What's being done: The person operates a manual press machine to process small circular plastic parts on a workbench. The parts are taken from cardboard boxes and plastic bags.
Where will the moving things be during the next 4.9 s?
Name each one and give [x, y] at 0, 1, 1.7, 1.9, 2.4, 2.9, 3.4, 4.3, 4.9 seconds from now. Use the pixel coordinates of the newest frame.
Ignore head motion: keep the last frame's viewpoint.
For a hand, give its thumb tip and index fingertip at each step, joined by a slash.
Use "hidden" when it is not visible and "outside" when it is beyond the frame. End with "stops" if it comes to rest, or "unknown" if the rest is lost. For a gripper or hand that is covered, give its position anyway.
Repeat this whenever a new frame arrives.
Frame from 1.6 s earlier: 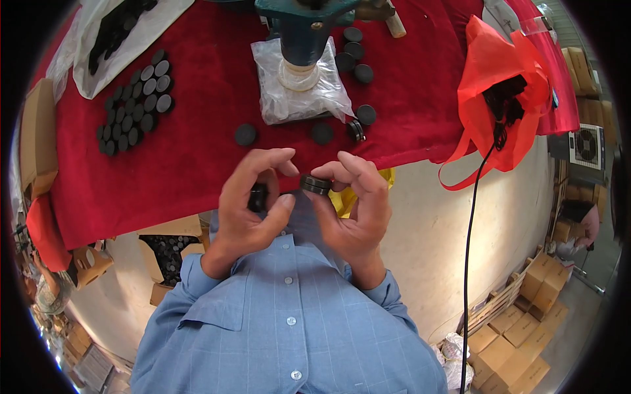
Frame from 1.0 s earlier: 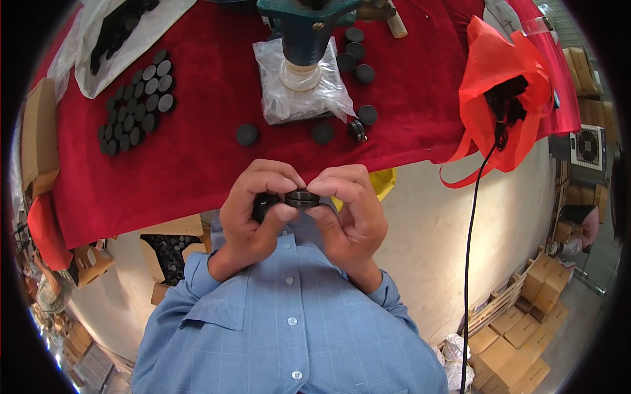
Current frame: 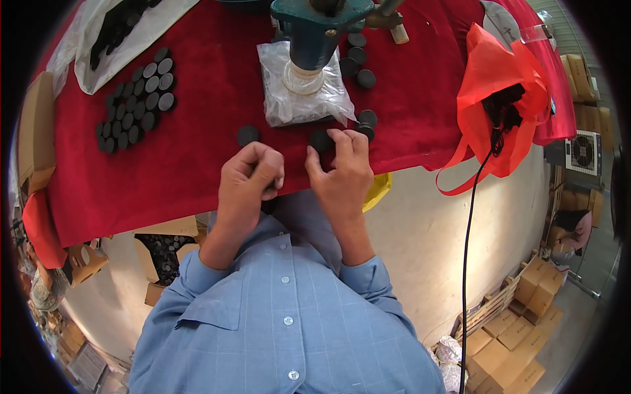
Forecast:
black round plastic part: [261, 192] [270, 198] [274, 208] [279, 197] [280, 188] hidden hidden hidden hidden
black round plastic part: [320, 141] [316, 191] [298, 177] [296, 166] [294, 168] [295, 177] [291, 191] [293, 209] [298, 215]
black round plastic part: [365, 132] [365, 132] [365, 132] [365, 132] [331, 132] [324, 145] [337, 185] [337, 200] [340, 203]
left hand: [270, 159]/[277, 162] [304, 194]/[307, 174] [281, 183]/[291, 162] [277, 154]/[293, 150] [288, 138]/[296, 150] [297, 152]/[305, 141] [310, 189]/[319, 169] [320, 208]/[322, 185] [326, 207]/[325, 190]
right hand: [316, 150]/[332, 131] [311, 202]/[329, 180] [321, 189]/[342, 165] [356, 144]/[378, 132] [340, 141]/[357, 124] [318, 154]/[329, 137] [326, 192]/[344, 172] [330, 203]/[347, 188] [327, 205]/[336, 190]

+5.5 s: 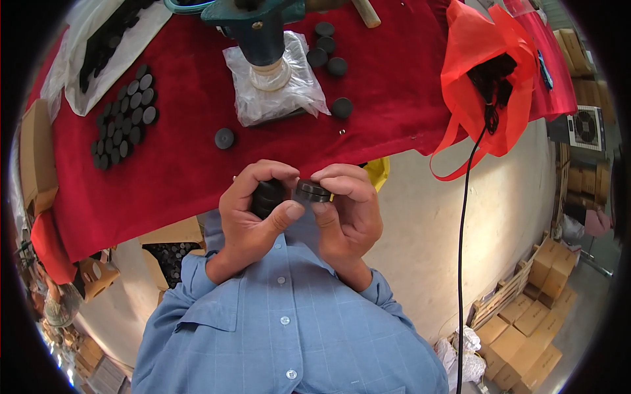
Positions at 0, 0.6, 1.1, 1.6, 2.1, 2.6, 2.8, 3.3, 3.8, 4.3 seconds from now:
black round plastic part: [267, 197] [266, 194] [268, 194] [274, 193] [280, 198] [273, 196] [286, 200] hidden hidden hidden
black round plastic part: [314, 191] [302, 180] [303, 181] [307, 177] [320, 187] [311, 190] [325, 194] [358, 183] hidden hidden
black round plastic part: [225, 138] [225, 138] [225, 138] [225, 138] [225, 138] [225, 138] [225, 138] [225, 138] [233, 148] [296, 182]
left hand: [302, 206]/[291, 174] [301, 198]/[290, 166] [302, 202]/[291, 169] [306, 196]/[295, 165] [311, 208]/[311, 168] [303, 210]/[298, 176] [314, 212]/[312, 179] [265, 179]/[266, 161] [237, 155]/[228, 138] [287, 191]/[273, 165]
right hand: [312, 199]/[324, 181] [321, 191]/[323, 176] [349, 171]/[331, 161] [321, 183]/[323, 165] [334, 178]/[322, 165] [338, 173]/[326, 160] [342, 179]/[318, 166] [362, 180]/[355, 173] [351, 183]/[344, 175] [300, 195]/[307, 168]

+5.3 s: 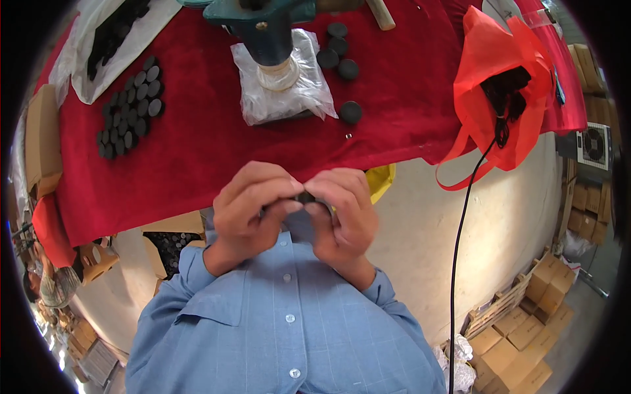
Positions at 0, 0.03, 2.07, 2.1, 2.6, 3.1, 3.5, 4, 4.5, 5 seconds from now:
black round plastic part: [305, 197] [301, 192] [284, 179] [282, 179] [299, 151] [302, 154] [304, 157] [288, 172] [272, 189] [269, 196]
black round plastic part: [350, 112] [350, 112] [289, 165] [286, 165] [295, 160] [304, 155] [311, 151] [297, 165] [282, 182] [280, 188]
black round plastic part: [327, 58] [327, 58] [327, 58] [327, 58] [327, 58] [352, 129] [341, 146] [333, 170] [300, 182] [291, 189]
black round plastic part: [348, 69] [348, 69] hidden hidden [381, 137] [370, 142] stops
black round plastic part: [337, 46] [337, 46] hidden hidden hidden [393, 137] [398, 139] [365, 176] [337, 187] [325, 196]
black round plastic part: [337, 31] [337, 31] hidden hidden [388, 108] stops
left hand: [303, 207]/[300, 187] [302, 204]/[299, 186] [270, 133]/[285, 151] [269, 133]/[282, 152] [327, 142]/[328, 137] [351, 133]/[355, 112] [337, 154]/[338, 135] [325, 176]/[322, 151] [316, 198]/[313, 161] [316, 198]/[316, 173]
right hand: [303, 197]/[312, 183] [301, 193]/[310, 180] [317, 51]/[320, 30] [316, 56]/[319, 36] [386, 118]/[396, 91] [380, 143]/[394, 122] [390, 141]/[398, 128] [350, 179]/[368, 156] [331, 185]/[341, 165] [323, 201]/[330, 178]

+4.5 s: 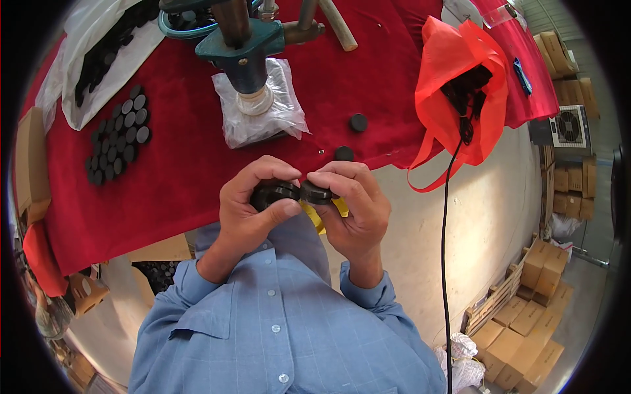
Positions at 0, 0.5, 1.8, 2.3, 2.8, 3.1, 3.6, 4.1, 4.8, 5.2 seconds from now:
black round plastic part: [285, 190] [277, 196] [244, 191] [187, 254] [160, 269] [148, 275] [124, 226] [127, 223] hidden hidden
black round plastic part: [317, 193] [306, 201] [305, 191] [204, 211] [171, 254] [147, 246] [155, 198] [161, 200] [158, 194] [123, 220]
left hand: [299, 206]/[293, 174] [299, 207]/[297, 185] [261, 194]/[260, 174] [192, 247]/[187, 233] [171, 271]/[168, 274] [145, 266]/[146, 268] [119, 211]/[124, 215] [122, 209]/[124, 213] unknown
right hand: [311, 195]/[319, 174] [305, 209]/[310, 186] [304, 183]/[300, 168] [208, 219]/[204, 198] [168, 266]/[168, 241] [144, 256]/[144, 235] [153, 204]/[147, 196] [157, 204]/[152, 197] [156, 196]/[148, 192] [124, 219]/[113, 221]

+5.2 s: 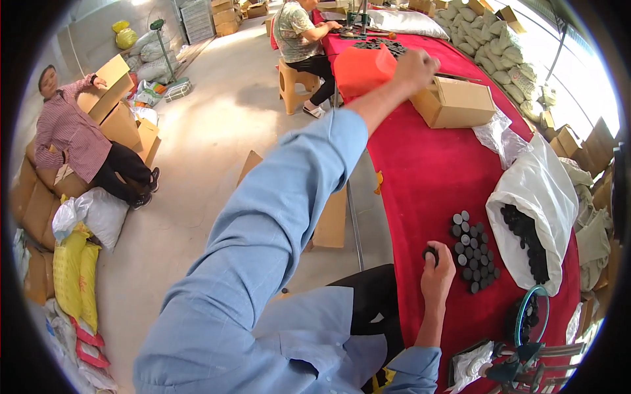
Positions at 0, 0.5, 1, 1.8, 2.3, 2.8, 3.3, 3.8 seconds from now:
black round plastic part: [431, 256] [431, 247] [437, 249] [441, 250] [443, 253] [445, 257] [443, 256] [439, 257]
left hand: [436, 64]/[429, 67] [438, 211]/[432, 213] [435, 239]/[435, 236] [435, 244]/[436, 239] [439, 241]/[440, 239] [440, 247]/[440, 241] [435, 246]/[436, 241] [432, 251]/[432, 246]
right hand: [432, 257]/[433, 246] [430, 246]/[436, 237] [437, 249]/[440, 242] [441, 246]/[442, 244] [440, 246]/[442, 245] [444, 250]/[444, 249] [441, 250]/[441, 248] [436, 254]/[437, 251]

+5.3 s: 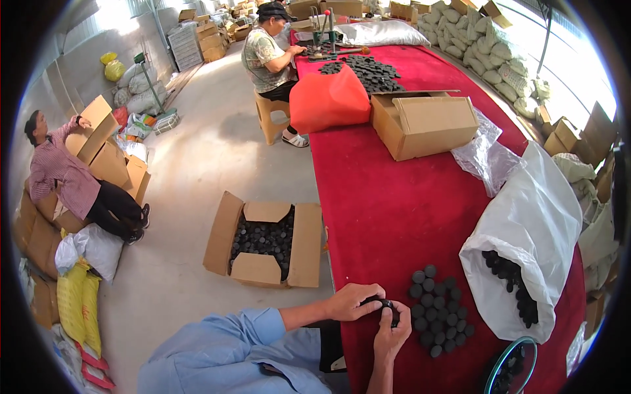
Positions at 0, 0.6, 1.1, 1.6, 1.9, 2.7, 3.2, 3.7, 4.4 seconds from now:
black round plastic part: [372, 300] [386, 298] [388, 288] stops
black round plastic part: [391, 313] [405, 311] [406, 302] [409, 302] [407, 303] [402, 305] [402, 307] [401, 307] [405, 304]
left hand: [380, 305]/[381, 297] [392, 305]/[395, 299] [395, 296]/[394, 291] stops
right hand: [387, 310]/[389, 306] [398, 305]/[399, 303] [401, 297]/[404, 292] [403, 296]/[407, 291] [404, 300]/[405, 294] [397, 304]/[399, 298] [397, 304]/[399, 298] [397, 304]/[401, 298] [401, 301]/[405, 294]

